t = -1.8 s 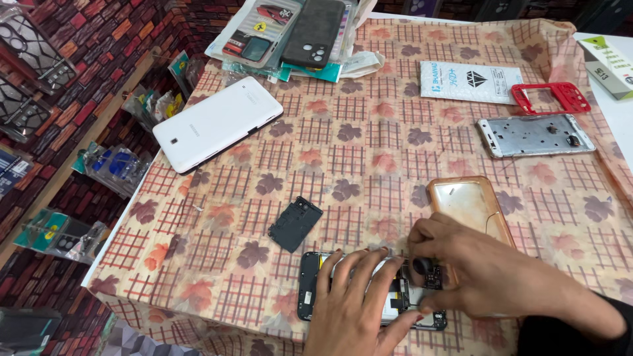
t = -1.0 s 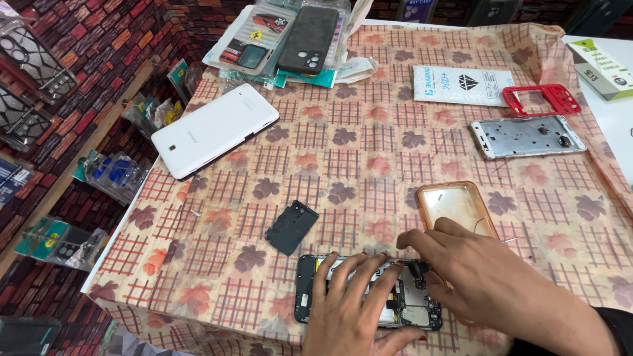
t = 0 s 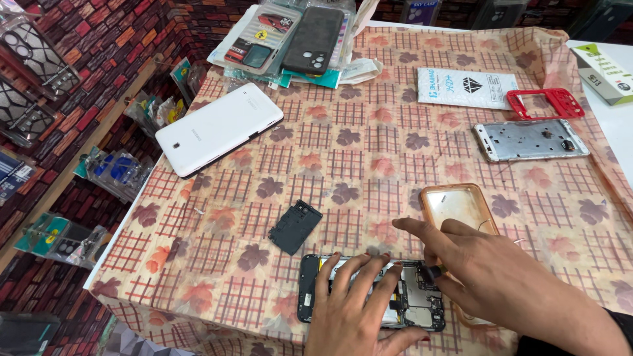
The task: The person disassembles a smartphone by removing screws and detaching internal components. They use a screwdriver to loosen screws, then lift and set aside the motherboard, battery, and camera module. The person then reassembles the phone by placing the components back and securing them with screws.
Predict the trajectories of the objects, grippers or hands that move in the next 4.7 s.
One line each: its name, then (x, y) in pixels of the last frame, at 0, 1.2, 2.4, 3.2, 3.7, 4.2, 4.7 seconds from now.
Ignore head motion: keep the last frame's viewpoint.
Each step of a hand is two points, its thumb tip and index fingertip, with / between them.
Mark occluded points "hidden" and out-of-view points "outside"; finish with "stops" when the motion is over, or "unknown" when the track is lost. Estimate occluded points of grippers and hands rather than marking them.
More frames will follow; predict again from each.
opened smartphone with exposed battery: (371, 293) (372, 293) (385, 295) (365, 263) (375, 256) stops
black and green screwdriver: (431, 274) (442, 267) (437, 239) (436, 280) (438, 258) (425, 284) (428, 266)
green phone motherboard: (421, 297) (421, 296) (389, 224) (349, 177) stops
black speaker cover with white label: (308, 288) (308, 288) (324, 303) (375, 323) (384, 314) stops
left hand: (425, 340)/(391, 270) (424, 340)/(393, 269) (357, 335)/(336, 258) (393, 332)/(359, 276) (383, 338)/(372, 312) (369, 340)/(359, 308) (370, 339)/(358, 307)
right hand: (449, 283)/(409, 212) (430, 292)/(423, 265) (443, 244)/(402, 216) (442, 261)/(421, 231) (427, 292)/(460, 232) (422, 325)/(433, 267) (423, 306)/(441, 241)

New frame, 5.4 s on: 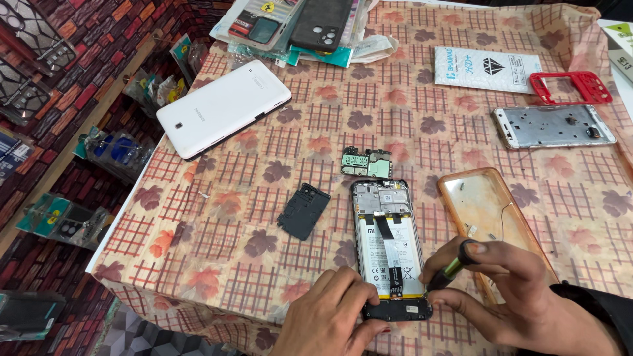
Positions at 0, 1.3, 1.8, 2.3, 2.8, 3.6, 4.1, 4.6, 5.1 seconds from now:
black and green screwdriver: (450, 270) (456, 290) (465, 284) (457, 291) (453, 282) (446, 275) (451, 277) (439, 284) (439, 295)
left hand: (380, 331)/(368, 300) (380, 330)/(368, 298) (380, 330)/(367, 296) (380, 333)/(368, 297) (365, 330)/(361, 300) (394, 328)/(388, 308) (390, 326)/(388, 308) stops
right hand: (438, 306)/(471, 251) (462, 312)/(482, 281) (466, 306)/(500, 276) (464, 304)/(490, 278) (454, 305)/(489, 268) (446, 301)/(475, 253) (449, 303)/(476, 257) (433, 319)/(459, 272) (455, 319)/(457, 295)

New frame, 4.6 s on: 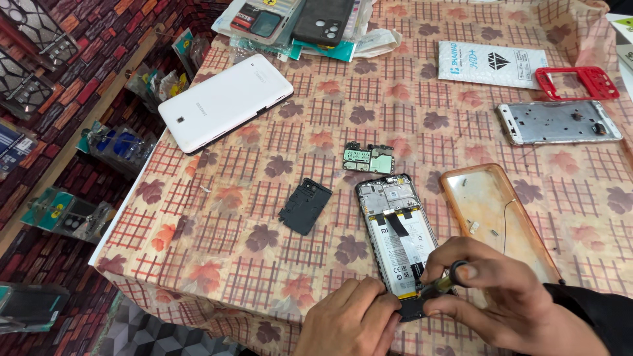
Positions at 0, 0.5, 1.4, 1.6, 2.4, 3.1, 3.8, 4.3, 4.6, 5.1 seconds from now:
black and green screwdriver: (442, 284) (442, 294) (446, 274) (443, 283) (452, 281) (447, 288) (445, 290) (444, 292) (446, 296) (430, 301)
left hand: (394, 322)/(392, 304) (392, 321)/(389, 303) (392, 323)/(390, 305) (390, 323)/(387, 305) (387, 320)/(386, 315) (388, 321)/(386, 313) (389, 324)/(390, 307) (387, 324)/(388, 304) (380, 324)/(387, 305) (380, 321)/(386, 305)
right hand: (435, 318)/(463, 272) (458, 319)/(461, 295) (439, 310)/(462, 253) (444, 309)/(451, 266) (444, 307)/(475, 266) (450, 310)/(474, 280) (442, 313)/(471, 266) (438, 317)/(471, 274) (438, 323)/(474, 281) (430, 324)/(450, 293)

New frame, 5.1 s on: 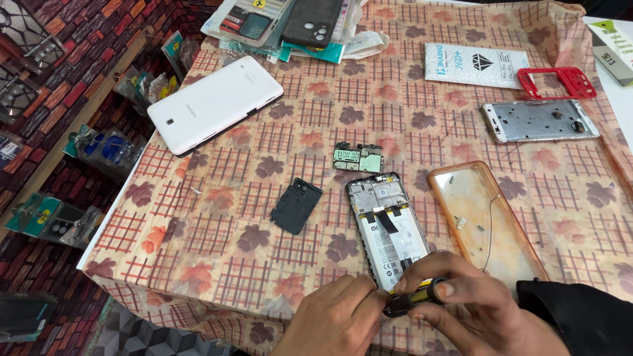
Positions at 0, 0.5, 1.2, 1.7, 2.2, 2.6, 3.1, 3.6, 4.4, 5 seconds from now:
opened smartphone with exposed battery: (391, 242) (392, 242) (391, 243) (389, 244) (394, 244) (394, 245) (393, 244) (397, 242) (395, 226) (404, 240)
black and green screwdriver: (418, 295) (432, 299) (430, 302) (419, 315) (432, 299) (432, 302) (453, 286) (464, 243) (599, 155) (493, 252)
left hand: (371, 317)/(377, 301) (374, 318)/(379, 300) (372, 318)/(377, 301) (378, 317)/(379, 298) (381, 315)/(382, 300) (382, 326)/(385, 305) (387, 323)/(382, 306) (383, 319)/(381, 303) (514, 241)/(515, 223) (437, 318)/(418, 283)
right hand: (419, 318)/(436, 285) (427, 316)/(461, 284) (422, 319)/(453, 290) (433, 327)/(443, 320) (424, 323)/(460, 288) (436, 316)/(461, 288) (456, 304)/(487, 261) (468, 268)/(461, 209) (574, 167)/outside (488, 278)/(514, 225)

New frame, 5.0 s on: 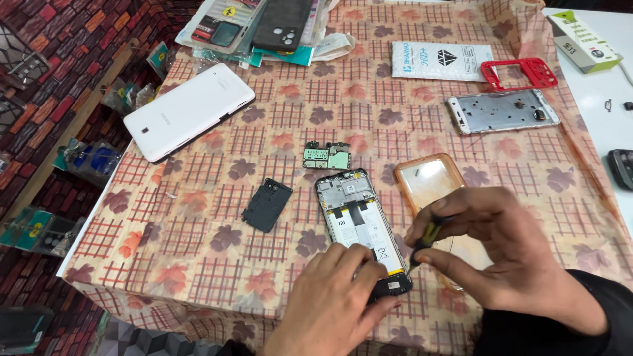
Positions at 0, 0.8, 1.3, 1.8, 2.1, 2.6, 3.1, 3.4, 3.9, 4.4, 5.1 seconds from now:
black and green screwdriver: (428, 235) (411, 241) (420, 233) (413, 236) (426, 270) (411, 286) (395, 286) (386, 281) (389, 253) (388, 274) (408, 242)
left hand: (390, 303)/(373, 272) (391, 301)/(374, 276) (390, 301)/(374, 275) (372, 316)/(358, 288) (369, 314)/(355, 287) (371, 314)/(354, 289) (370, 313)/(354, 288) (370, 312)/(355, 288) (372, 313)/(354, 288) (369, 319)/(356, 285) (369, 317)/(353, 282)
right hand: (427, 261)/(443, 209) (415, 267)/(419, 221) (419, 256)/(428, 207) (422, 255)/(408, 250) (412, 285)/(399, 278) (399, 299)/(394, 280) (381, 305)/(377, 276) (394, 294)/(402, 255) (388, 283)/(402, 231) (386, 319)/(399, 266) (417, 275)/(455, 229)

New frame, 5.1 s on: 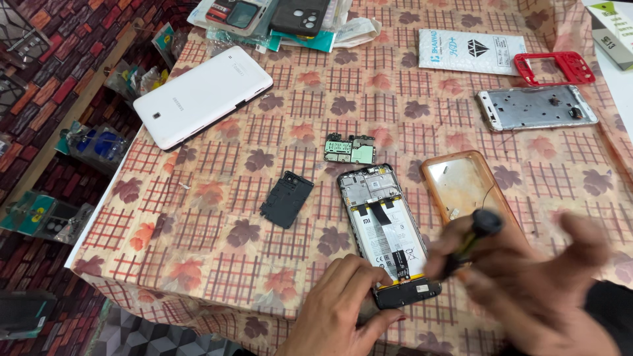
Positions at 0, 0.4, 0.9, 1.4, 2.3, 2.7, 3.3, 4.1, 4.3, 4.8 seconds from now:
black and green screwdriver: (465, 247) (446, 265) (437, 274) (434, 264) (434, 272) (432, 268) (433, 268) (493, 182) (491, 187) (493, 190)
left hand: (397, 319)/(379, 281) (399, 317)/(380, 278) (399, 316)/(380, 278) (400, 318)/(381, 279) (400, 317)/(386, 290) (398, 318)/(382, 291) (401, 319)/(386, 285) (402, 311)/(390, 261) (401, 310)/(390, 265) (402, 311)/(389, 267)
right hand: (470, 283)/(533, 237) (446, 306)/(429, 263) (437, 301)/(437, 277) (437, 301)/(431, 262) (434, 304)/(432, 272) (432, 301)/(431, 267) (431, 295)/(427, 273) (487, 191)/(497, 175) (488, 192)/(489, 176) (494, 196)/(490, 177)

